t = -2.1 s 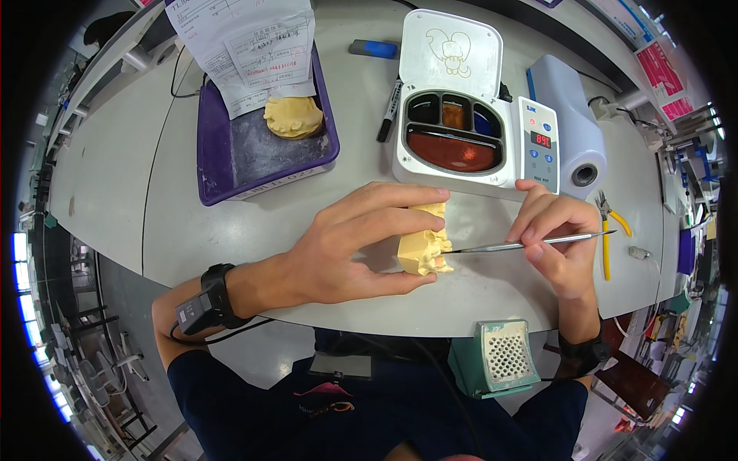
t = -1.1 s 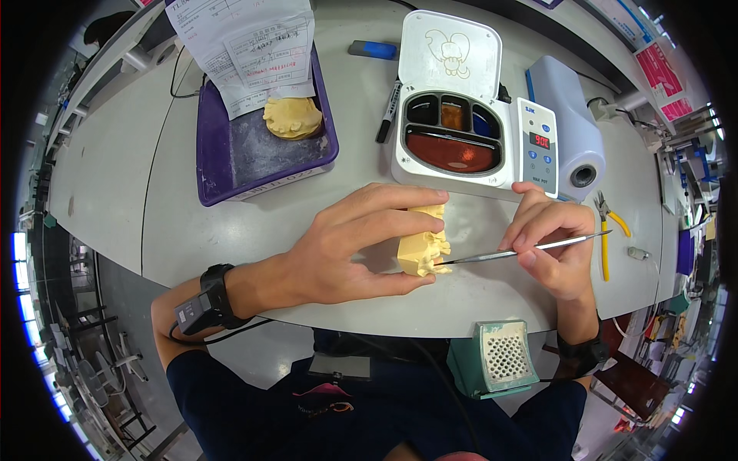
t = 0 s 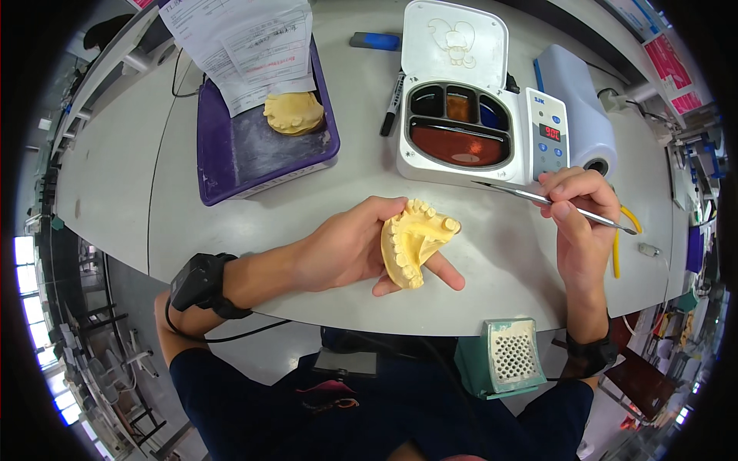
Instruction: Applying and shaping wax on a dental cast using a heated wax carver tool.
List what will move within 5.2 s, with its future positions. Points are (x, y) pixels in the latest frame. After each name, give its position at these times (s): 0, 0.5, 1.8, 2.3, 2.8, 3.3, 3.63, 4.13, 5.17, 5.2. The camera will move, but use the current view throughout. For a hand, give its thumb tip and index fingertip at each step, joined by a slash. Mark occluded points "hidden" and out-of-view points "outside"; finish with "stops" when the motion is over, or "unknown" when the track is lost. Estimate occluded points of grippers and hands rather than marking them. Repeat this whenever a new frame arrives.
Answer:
yellow dental cast: (415, 240) (419, 242) (413, 232) (416, 236) (418, 238) (414, 231) (414, 229) (395, 225) (418, 221) (415, 219)
metal wax carver: (557, 205) (557, 205) (550, 220) (528, 244) (528, 247) (525, 243) (523, 246) (546, 228) (594, 187) (595, 187)
left hand: (405, 197)/(457, 229) (402, 202)/(459, 219) (418, 268)/(399, 228) (414, 265)/(415, 212) (413, 267)/(419, 216) (404, 263)/(403, 205) (404, 262)/(400, 204) (414, 266)/(378, 182) (418, 258)/(413, 170) (417, 259)/(406, 170)
right hand: (552, 204)/(556, 196) (550, 205)/(553, 194) (544, 221)/(551, 212) (517, 248)/(524, 244) (514, 254)/(518, 253) (518, 252)/(526, 245) (515, 254)/(522, 251) (536, 237)/(544, 229) (621, 216)/(569, 182) (620, 217)/(568, 183)

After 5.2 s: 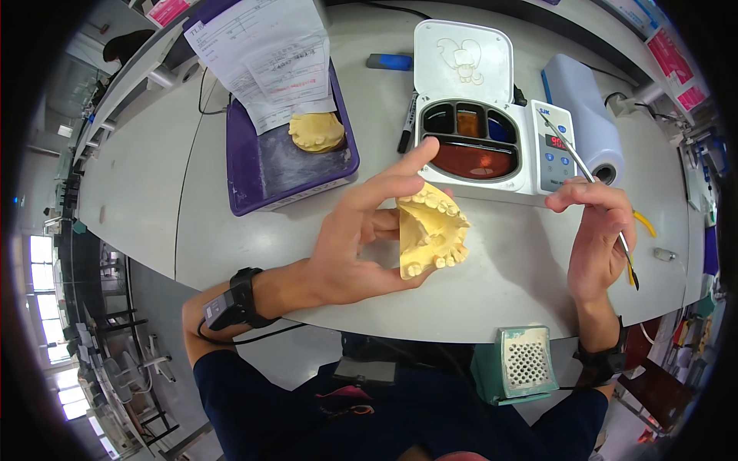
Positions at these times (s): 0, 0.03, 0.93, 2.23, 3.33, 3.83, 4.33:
yellow dental cast: (431, 230) (428, 229) (440, 274) (449, 234) (462, 287) (455, 273) (457, 258)
metal wax carver: (597, 191) (598, 191) (568, 230) (536, 191) (652, 174) (629, 236) (631, 226)
left hand: (433, 266)/(423, 183) (432, 267)/(417, 184) (430, 333)/(450, 217) (421, 196)/(488, 251) (452, 324)/(482, 244) (446, 301)/(482, 230) (447, 298)/(474, 224)
right hand: (624, 218)/(573, 188) (623, 218)/(573, 190) (492, 288)/(559, 268) (491, 253)/(556, 249) (655, 257)/(620, 211) (628, 217)/(610, 219) (620, 210)/(622, 197)

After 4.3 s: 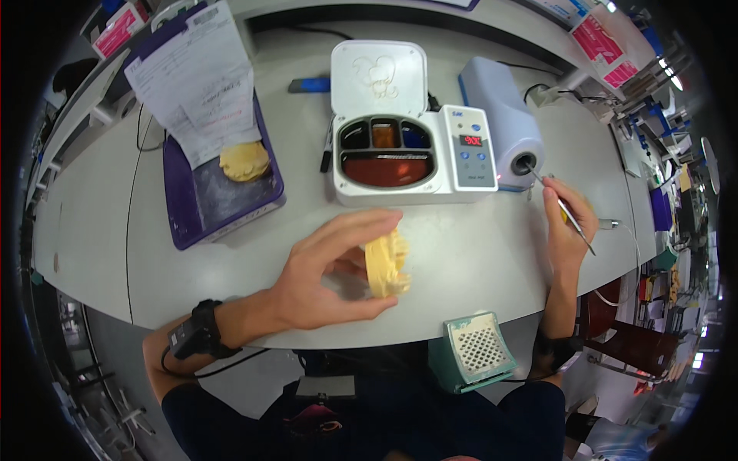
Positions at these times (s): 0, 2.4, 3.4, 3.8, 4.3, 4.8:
yellow dental cast: (386, 264) hidden (368, 237) (369, 236) (384, 272) (351, 252)
metal wax carver: (562, 205) (472, 230) (473, 233) (473, 229) (487, 189) (470, 234)
right hand: (548, 193)/(548, 181) (467, 234)/(463, 228) (464, 240)/(465, 232) (466, 234)/(466, 227) (487, 191)/(481, 179) (468, 241)/(471, 228)

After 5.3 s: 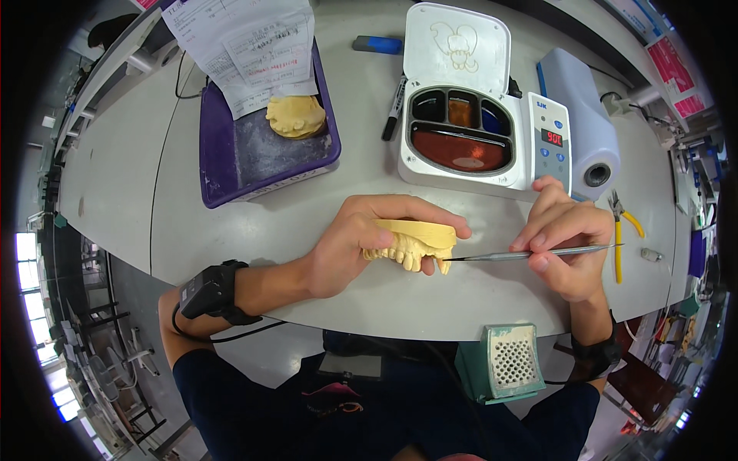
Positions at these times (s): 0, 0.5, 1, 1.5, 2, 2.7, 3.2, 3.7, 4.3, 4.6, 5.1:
yellow dental cast: (412, 242) (412, 237) (425, 240) (449, 252) (453, 262) (460, 261) (458, 259) (449, 251) (443, 259) (449, 254) (451, 253)
metal wax carver: (533, 254) (532, 260) (569, 179) (524, 215) (522, 222) (533, 224) (530, 223) (567, 219) (595, 164) (624, 182) (561, 229)
left hand: (393, 234)/(456, 225) (393, 232)/(454, 221) (408, 199)/(453, 204) (426, 213)/(468, 217) (429, 221)/(471, 232) (452, 276)/(472, 228) (450, 273)/(472, 227) (443, 268)/(466, 227) (447, 276)/(468, 230) (451, 263)/(470, 223) (450, 256)/(469, 226)
right hand: (527, 260)/(534, 254) (522, 266)/(532, 260) (599, 208)/(555, 202) (471, 297)/(535, 270) (469, 306)/(536, 280) (472, 311)/(540, 279) (471, 308)/(539, 278) (486, 305)/(538, 254) (596, 193)/(609, 125) (607, 183)/(553, 166) (548, 220)/(516, 231)

